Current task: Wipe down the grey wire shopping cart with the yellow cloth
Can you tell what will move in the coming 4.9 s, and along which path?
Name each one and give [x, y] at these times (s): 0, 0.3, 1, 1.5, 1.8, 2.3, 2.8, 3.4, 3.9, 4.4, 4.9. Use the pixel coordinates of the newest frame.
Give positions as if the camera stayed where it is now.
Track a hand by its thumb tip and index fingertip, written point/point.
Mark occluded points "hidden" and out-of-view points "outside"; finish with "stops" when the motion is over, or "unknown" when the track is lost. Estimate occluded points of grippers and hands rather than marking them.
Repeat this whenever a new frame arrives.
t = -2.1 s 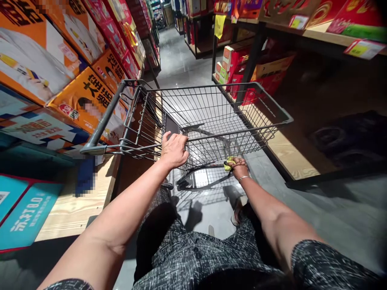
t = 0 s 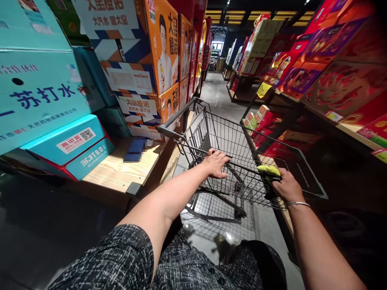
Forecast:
grey wire shopping cart: [229, 157] [233, 159] [236, 152] [237, 155] [234, 153] [236, 149] [236, 147] [236, 147] [236, 146] [239, 148] [247, 153]
yellow cloth: [269, 171] [275, 175] [244, 167] [283, 205] [243, 173] [283, 221] [257, 214] [248, 186] [269, 204] [261, 200] [259, 196]
left hand: [227, 175]/[229, 161] [230, 176]/[234, 163] [233, 171]/[241, 158] [223, 165]/[236, 157] [232, 170]/[239, 161] [234, 173]/[242, 163] [247, 174]/[246, 168] [242, 173]/[246, 167] [240, 173]/[243, 166] [234, 170]/[238, 166] [247, 169]/[241, 175]
right hand: [271, 178]/[270, 170] [278, 185]/[276, 175] [254, 180]/[248, 165] [294, 224]/[282, 202] [253, 188]/[245, 171] [298, 235]/[280, 218] [251, 223]/[244, 217] [245, 198]/[237, 191] [271, 215]/[262, 205] [262, 219]/[257, 200] [260, 208]/[253, 203]

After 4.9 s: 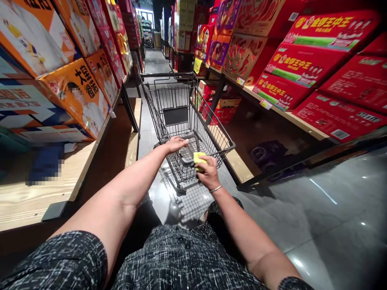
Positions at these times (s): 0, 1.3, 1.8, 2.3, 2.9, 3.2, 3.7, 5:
grey wire shopping cart: [184, 126] [181, 126] [180, 125] [178, 124] [177, 124] [177, 124] [178, 126] [174, 124]
yellow cloth: [200, 159] [172, 176] [178, 180] [184, 158] [185, 161] [199, 157] [182, 182] [189, 164]
left hand: [187, 140]/[186, 147] [163, 149]/[169, 147] [171, 148]/[169, 152] [166, 149]/[165, 151] [161, 147]/[161, 150] [162, 148]/[162, 151] [162, 148]/[162, 150] [166, 148]/[161, 152]
right hand: [202, 167]/[197, 166] [174, 184]/[168, 185] [178, 187]/[172, 189] [185, 168]/[177, 164] [186, 162]/[183, 158] [199, 161]/[195, 156] [178, 188]/[176, 189] [187, 172]/[182, 169]

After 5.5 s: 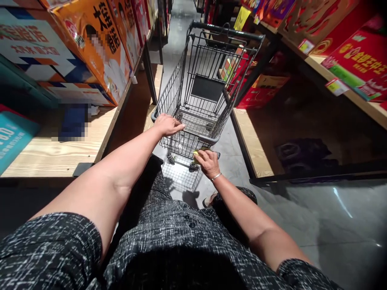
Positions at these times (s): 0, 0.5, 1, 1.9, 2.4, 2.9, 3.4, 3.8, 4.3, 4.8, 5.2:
grey wire shopping cart: [201, 98] [200, 95] [200, 97] [193, 92] [190, 90] [186, 93] [184, 91] [183, 91] [181, 89] [175, 87] [173, 88]
yellow cloth: [197, 155] [190, 160] [209, 141] [187, 137] [180, 151] [189, 140] [186, 135] [181, 153] [185, 151] [194, 125] [198, 123]
left hand: [184, 125]/[178, 128] [178, 122]/[176, 126] [178, 123]/[178, 123] [188, 120]/[192, 127] [185, 123]/[185, 133] [177, 123]/[180, 135] [174, 122]/[177, 136] [175, 125]/[177, 137] [175, 126]/[177, 136] [174, 125]/[178, 136] [179, 135]/[177, 138]
right hand: [198, 158]/[192, 154] [193, 163]/[187, 159] [213, 146]/[205, 137] [188, 141]/[183, 136] [179, 157]/[175, 156] [189, 143]/[184, 138] [182, 140]/[184, 131] [181, 155]/[182, 148] [179, 151]/[184, 150] [198, 128]/[190, 121] [195, 126]/[196, 117]

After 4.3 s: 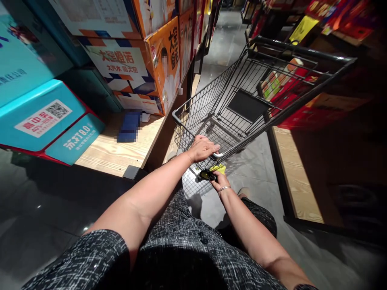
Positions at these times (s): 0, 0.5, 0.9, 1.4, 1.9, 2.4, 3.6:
grey wire shopping cart: [236, 109] [229, 106] [226, 106] [228, 107] [233, 109] [236, 111] [240, 112]
yellow cloth: [219, 170] [239, 147] [245, 146] [214, 168] [236, 151] [216, 170] [248, 136]
left hand: [219, 145]/[217, 155] [218, 145]/[218, 155] [222, 156]/[217, 157] [216, 153]/[210, 156] [216, 149]/[204, 155] [222, 155]/[217, 154] [227, 154]/[217, 156]
right hand: [212, 169]/[218, 168] [243, 152]/[236, 143] [240, 149]/[244, 140] [209, 167]/[215, 165] [228, 151]/[233, 148] [212, 170]/[215, 164] [253, 134]/[250, 135]

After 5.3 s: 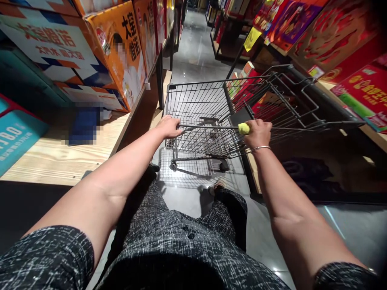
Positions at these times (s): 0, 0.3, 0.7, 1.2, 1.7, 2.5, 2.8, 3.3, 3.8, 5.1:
grey wire shopping cart: [230, 117] [225, 116] [221, 113] [230, 118] [229, 118] [229, 123] [227, 123] [225, 127] [223, 128] [221, 128]
yellow cloth: [244, 129] [194, 132] [187, 146] [209, 137] [204, 151] [199, 158] [197, 161] [261, 142] [221, 137] [256, 151]
left hand: [181, 131]/[178, 128] [189, 114]/[189, 123] [187, 111]/[189, 126] [185, 110]/[187, 126] [182, 108]/[183, 124] [176, 122]/[171, 129] [171, 120]/[170, 127] [170, 122]/[166, 128] [202, 141]/[207, 130] [211, 119]/[210, 135]
right hand: [247, 132]/[245, 124] [195, 141]/[190, 132] [186, 153]/[181, 155] [211, 144]/[205, 141] [205, 157]/[201, 156] unknown

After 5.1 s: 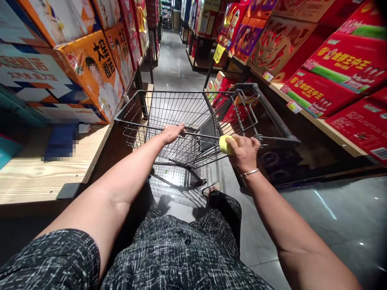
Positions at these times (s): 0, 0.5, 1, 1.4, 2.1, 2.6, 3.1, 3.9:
yellow cloth: [226, 145] [201, 145] [182, 161] [190, 159] [189, 164] [225, 156] [220, 156] [307, 138]
left hand: [184, 122]/[187, 137] [185, 121]/[187, 137] [188, 124]/[187, 137] [188, 126]/[186, 137] [188, 126]/[184, 139] [189, 134]/[190, 131] [186, 139]/[190, 134] [185, 139]/[190, 134]
right hand: [230, 149]/[223, 140] [201, 149]/[196, 144] [183, 166]/[180, 165] [192, 165]/[187, 164] [191, 169]/[188, 168] [226, 158]/[222, 156] [219, 159]/[216, 155] [297, 140]/[305, 133]

